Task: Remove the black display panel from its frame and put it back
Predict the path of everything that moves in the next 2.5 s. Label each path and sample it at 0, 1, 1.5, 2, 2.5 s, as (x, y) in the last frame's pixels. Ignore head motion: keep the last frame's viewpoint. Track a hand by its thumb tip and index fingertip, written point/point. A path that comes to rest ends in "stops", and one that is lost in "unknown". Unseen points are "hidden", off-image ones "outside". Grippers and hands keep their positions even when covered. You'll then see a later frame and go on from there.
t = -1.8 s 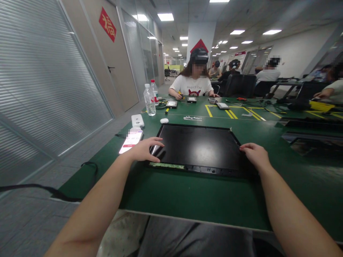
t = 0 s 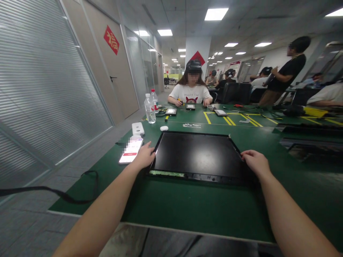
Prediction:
left hand: (155, 153)/(156, 152) (157, 145)/(157, 141) (159, 149)/(153, 144) (159, 147)/(159, 143) (159, 147)/(159, 143)

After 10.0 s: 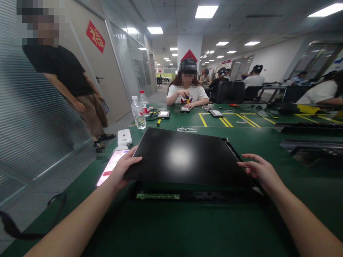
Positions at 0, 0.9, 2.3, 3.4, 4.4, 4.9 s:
black display panel: (185, 156) (190, 160) (193, 162) stops
left hand: (145, 158)/(145, 145) (153, 163)/(153, 150) (155, 163)/(150, 155) (154, 168)/(153, 161) stops
right hand: (241, 163)/(241, 156) (246, 164)/(245, 161) (245, 165)/(244, 165) (245, 165)/(244, 166) (249, 164)/(246, 166) (249, 164)/(246, 165)

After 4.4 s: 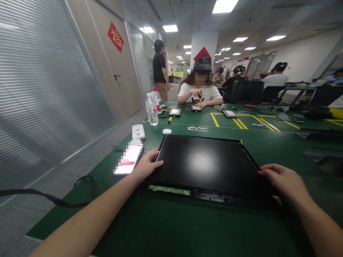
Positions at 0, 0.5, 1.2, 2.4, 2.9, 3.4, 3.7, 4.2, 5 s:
left hand: (165, 163)/(163, 154) (163, 164)/(164, 156) (163, 164)/(163, 158) (163, 164)/(163, 156) (158, 160)/(161, 156) (158, 154)/(163, 151) (157, 155)/(159, 148) (160, 152)/(156, 145) (163, 152)/(164, 147)

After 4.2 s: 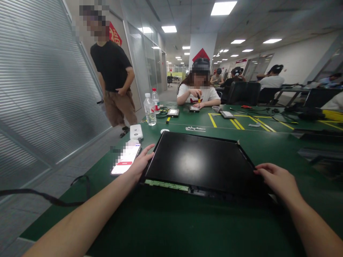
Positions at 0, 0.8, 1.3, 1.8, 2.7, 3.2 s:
black display panel: (202, 160) (200, 160) (201, 159) (201, 160) (204, 154) (211, 154)
left hand: (157, 152)/(153, 145) (161, 153)/(162, 148) (162, 156)/(163, 148) (164, 158)/(163, 150) (161, 152)/(161, 142) (157, 148)/(160, 145)

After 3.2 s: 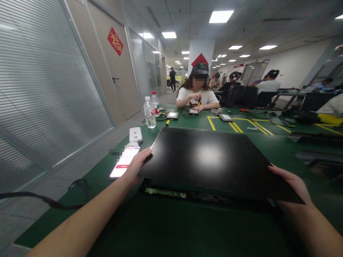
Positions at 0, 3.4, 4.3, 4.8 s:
black display panel: (210, 157) hidden (278, 156) (250, 147)
left hand: (156, 151)/(159, 148) (168, 179)/(171, 169) (166, 172)/(170, 165) (158, 153)/(163, 150)

